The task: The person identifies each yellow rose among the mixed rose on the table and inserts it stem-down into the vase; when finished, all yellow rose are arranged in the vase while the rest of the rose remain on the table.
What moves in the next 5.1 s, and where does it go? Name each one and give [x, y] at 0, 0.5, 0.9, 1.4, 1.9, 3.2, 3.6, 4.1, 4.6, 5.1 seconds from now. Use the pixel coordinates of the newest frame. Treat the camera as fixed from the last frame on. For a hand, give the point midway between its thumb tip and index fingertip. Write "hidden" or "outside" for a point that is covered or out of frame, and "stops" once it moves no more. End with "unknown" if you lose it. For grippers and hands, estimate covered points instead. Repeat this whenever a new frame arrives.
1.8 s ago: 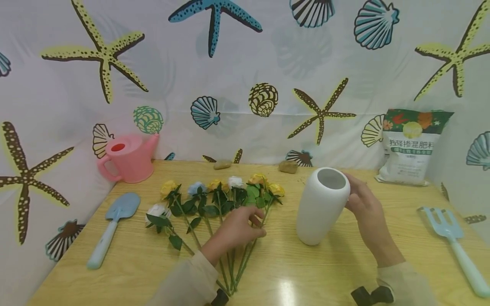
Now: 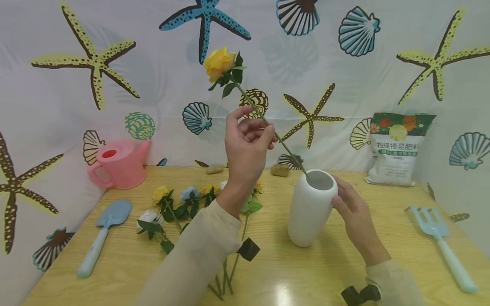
yellow rose: [220, 65] [272, 97] [291, 105] [314, 129] [324, 145] [329, 146] stops
yellow rose: [256, 187] [256, 187] [256, 187] [256, 187] [256, 187] [256, 187] [251, 185] [258, 137] [234, 99] [230, 67]
left hand: [258, 120] [287, 146] [296, 155] [303, 161] [307, 167] [240, 225] [241, 224] [252, 185] [262, 152] [267, 131]

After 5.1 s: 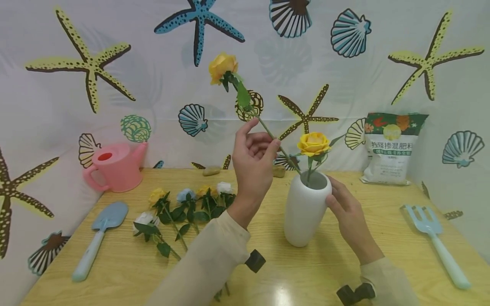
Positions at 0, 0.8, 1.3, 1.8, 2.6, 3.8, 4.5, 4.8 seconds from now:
yellow rose: [223, 69] [251, 96] [243, 99] [279, 105] [297, 118] [306, 130] stops
left hand: [261, 131] [280, 155] [272, 143] [283, 153] [288, 157] [221, 182] [210, 216] [209, 208]

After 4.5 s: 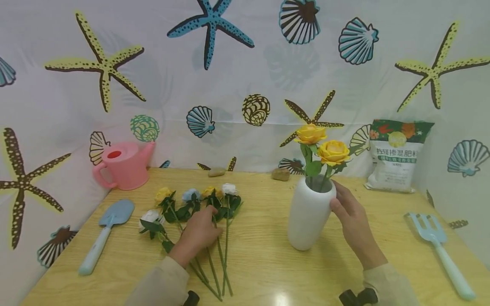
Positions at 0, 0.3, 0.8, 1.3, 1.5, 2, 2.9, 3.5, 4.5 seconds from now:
yellow rose: [211, 193] [210, 189] [232, 124] [257, 60] [265, 43] [285, 52] [280, 110] [292, 131] [299, 133]
left hand: [215, 216] [214, 208] [233, 169] [270, 127] [280, 115] [290, 121] [292, 157] [296, 166] [295, 167]

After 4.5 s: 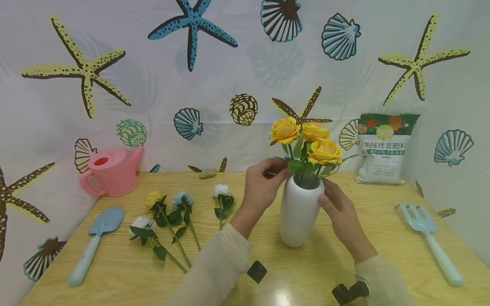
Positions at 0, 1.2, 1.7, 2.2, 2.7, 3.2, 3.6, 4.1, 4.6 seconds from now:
yellow rose: [154, 201] [154, 201] [154, 201] [153, 200] [153, 187] [172, 135] [204, 95] [203, 66] [258, 96]
left hand: [282, 166] [180, 194] [170, 216] [173, 221] [167, 212] [187, 179] [229, 156] [252, 130] [277, 151]

